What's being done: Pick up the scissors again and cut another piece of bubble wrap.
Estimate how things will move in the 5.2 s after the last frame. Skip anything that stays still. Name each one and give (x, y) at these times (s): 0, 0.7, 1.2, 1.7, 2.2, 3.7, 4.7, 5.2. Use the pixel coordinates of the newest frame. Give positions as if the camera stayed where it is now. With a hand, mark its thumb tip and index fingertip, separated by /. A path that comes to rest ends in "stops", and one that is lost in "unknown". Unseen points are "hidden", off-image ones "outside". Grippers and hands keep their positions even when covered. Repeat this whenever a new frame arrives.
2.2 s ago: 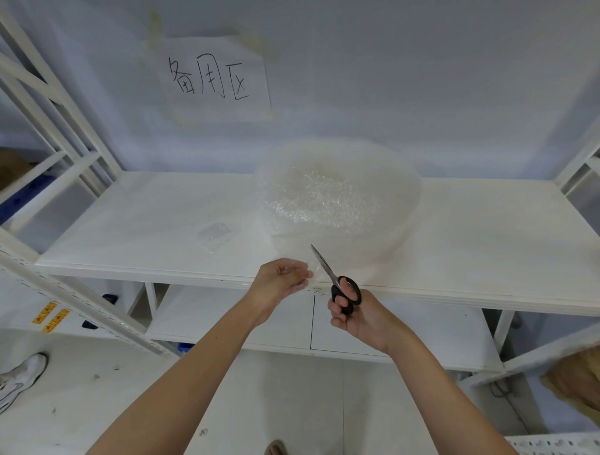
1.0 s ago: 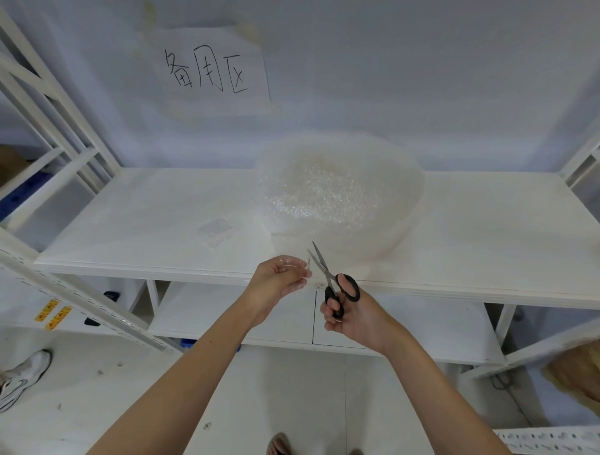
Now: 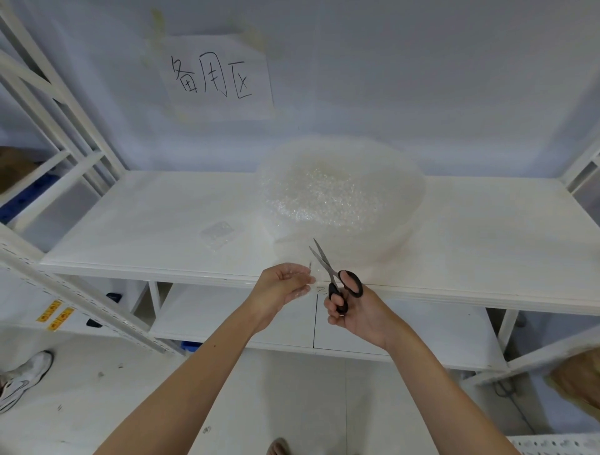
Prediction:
black-handled scissors: (335, 277) (331, 276) (327, 288) (327, 279) (323, 271) (316, 272) (318, 272) (319, 266)
small piece of bubble wrap: hidden hidden hidden hidden (290, 271) (289, 274) (294, 276) (297, 281)
left hand: (309, 277)/(310, 272) (309, 276)/(310, 272) (302, 269)/(303, 264) (301, 275)/(302, 271) (302, 278)/(303, 274) (295, 266)/(299, 274) (301, 271)/(308, 280) (304, 273)/(309, 284)
right hand: (333, 273)/(340, 299) (332, 272)/(337, 303) (329, 285)/(335, 316) (329, 276)/(333, 308) (321, 268)/(330, 296) (314, 269)/(321, 292) (313, 269)/(320, 287) (318, 260)/(321, 280)

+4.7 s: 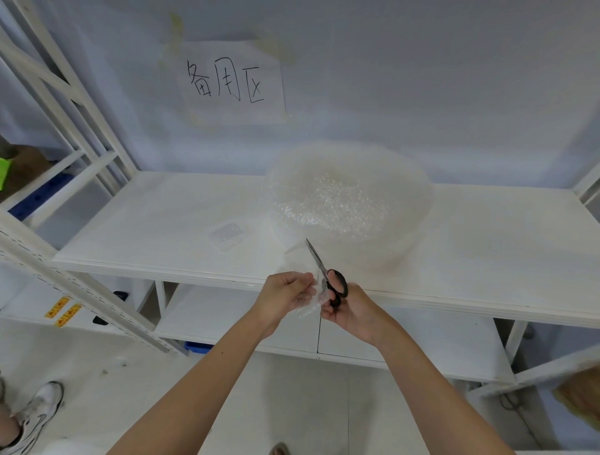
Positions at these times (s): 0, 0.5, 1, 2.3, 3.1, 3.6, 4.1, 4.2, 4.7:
black-handled scissors: (328, 277) (330, 271) (331, 271) (324, 273) (320, 288) (311, 279) (313, 280) (314, 280) (318, 270)
small piece of bubble wrap: (304, 281) (306, 286) (306, 288) (295, 288) (292, 292) (287, 295) (286, 294) (286, 294) (286, 299)
left hand: (311, 276)/(317, 285) (314, 278)/(319, 289) (314, 281)/(318, 291) (300, 258)/(297, 254) (285, 253)/(297, 263) (291, 262)/(299, 272) (292, 262)/(296, 270) (294, 262)/(298, 270) (295, 266)/(298, 275)
right hand: (323, 274)/(330, 292) (329, 265)/(331, 285) (326, 266)/(329, 287) (322, 270)/(330, 294) (317, 288)/(323, 310) (306, 276)/(314, 300) (308, 277)/(318, 299) (308, 277)/(318, 301) (312, 271)/(322, 291)

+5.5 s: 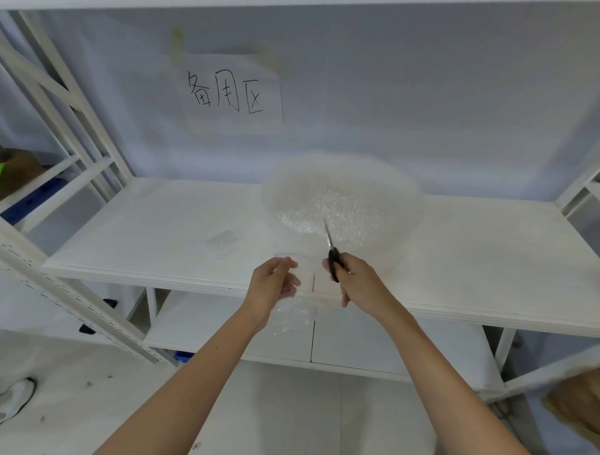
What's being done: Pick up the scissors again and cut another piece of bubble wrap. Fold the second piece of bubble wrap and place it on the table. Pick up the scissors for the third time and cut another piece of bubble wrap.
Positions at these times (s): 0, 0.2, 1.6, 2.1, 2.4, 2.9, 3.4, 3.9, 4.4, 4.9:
black-handled scissors: (332, 251) (378, 242) (410, 254) (401, 264) (401, 264) (401, 264) (400, 259) (408, 267) stops
small piece of bubble wrap: (292, 296) (294, 293) (313, 273) (305, 266) (304, 258) (291, 254) (236, 248) (225, 238) (229, 240) (231, 239)
left hand: (287, 259)/(298, 267) (294, 262)/(304, 265) (306, 241)/(318, 240) (301, 243)/(305, 224) (293, 250)/(302, 237) (286, 249)/(288, 241) (243, 250)/(234, 242) (225, 236)/(215, 234) (228, 236)/(214, 237) (230, 240)/(218, 240)
right hand: (327, 259)/(324, 266) (373, 253)/(365, 254) (402, 254)/(404, 273) (313, 247)/(309, 246) (320, 246)/(309, 239) (313, 244)/(303, 240) (402, 262)/(394, 273) (406, 277)/(421, 285) (407, 277)/(420, 289) (406, 273)/(416, 294)

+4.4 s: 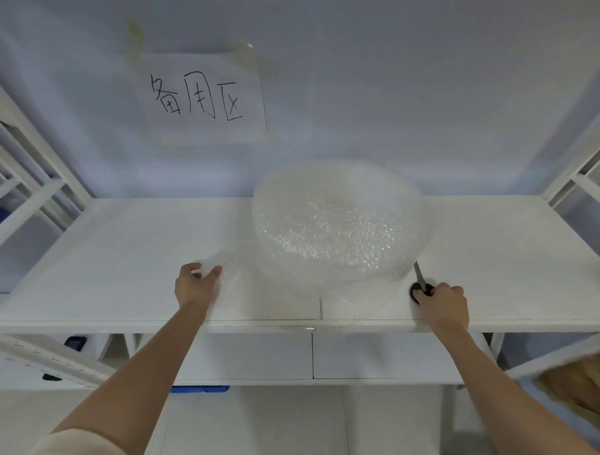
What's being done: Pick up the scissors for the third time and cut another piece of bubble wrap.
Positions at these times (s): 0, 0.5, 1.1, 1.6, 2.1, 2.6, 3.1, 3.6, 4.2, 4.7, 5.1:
black-handled scissors: (421, 284) (424, 284) (425, 288) (427, 304) (433, 311) (412, 356) (390, 391) (388, 392) (388, 391) (389, 386) (378, 381)
left hand: (219, 266)/(201, 267) (222, 272)/(207, 271) (289, 307)/(293, 299) (330, 314)/(330, 307) (333, 326)/(335, 322) (340, 314)/(343, 315) (342, 318)/(341, 317) (339, 326)/(341, 327) (330, 331)/(331, 325) (329, 328)/(334, 322) (330, 327)/(332, 318)
right hand: (418, 291)/(432, 302) (418, 287)/(432, 311) (411, 294)/(406, 303) (410, 300)/(408, 307) (415, 316)/(411, 319) (396, 349)/(407, 380) (377, 384)/(387, 418) (376, 384)/(380, 414) (382, 385)/(381, 413) (381, 376)/(383, 408) (368, 369)/(374, 402)

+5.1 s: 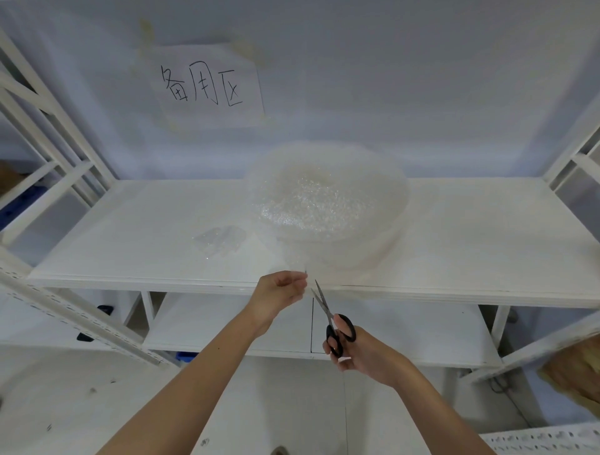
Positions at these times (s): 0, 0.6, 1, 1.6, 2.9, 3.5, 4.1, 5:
black-handled scissors: (332, 320) (326, 310) (327, 308) (329, 302) (327, 299) (330, 309) (322, 296) (321, 292)
right hand: (330, 316)/(337, 346) (326, 307)/(329, 334) (325, 306)/(333, 331) (326, 299)/(334, 325) (325, 293)/(333, 320) (329, 302)/(337, 333) (318, 292)/(327, 318) (317, 289)/(325, 313)

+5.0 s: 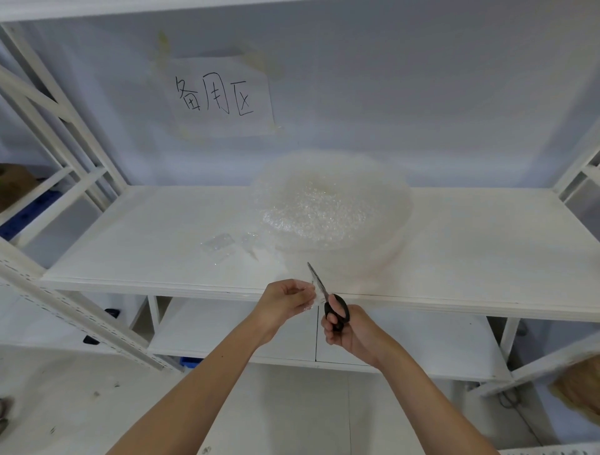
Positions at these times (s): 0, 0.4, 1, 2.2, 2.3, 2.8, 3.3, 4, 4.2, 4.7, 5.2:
black-handled scissors: (329, 300) (329, 300) (334, 316) (334, 324) (334, 319) (339, 324) (335, 308) (327, 298) stops
left hand: (313, 292)/(316, 290) (312, 292)/(315, 291) (307, 290)/(310, 286) (309, 292)/(313, 293) (312, 296)/(316, 297) (306, 290)/(308, 289) (311, 296)/(314, 296) (307, 276)/(308, 289) (307, 280)/(308, 287) (306, 284)/(308, 291) (308, 285)/(309, 291)
right hand: (325, 297)/(333, 321) (324, 297)/(335, 321) (332, 314)/(339, 343) (333, 317)/(341, 349) (332, 313)/(340, 345) (340, 320)/(348, 352) (333, 304)/(340, 335) (325, 295)/(330, 319) (323, 294)/(330, 320) (323, 301)/(333, 324) (319, 300)/(329, 321)

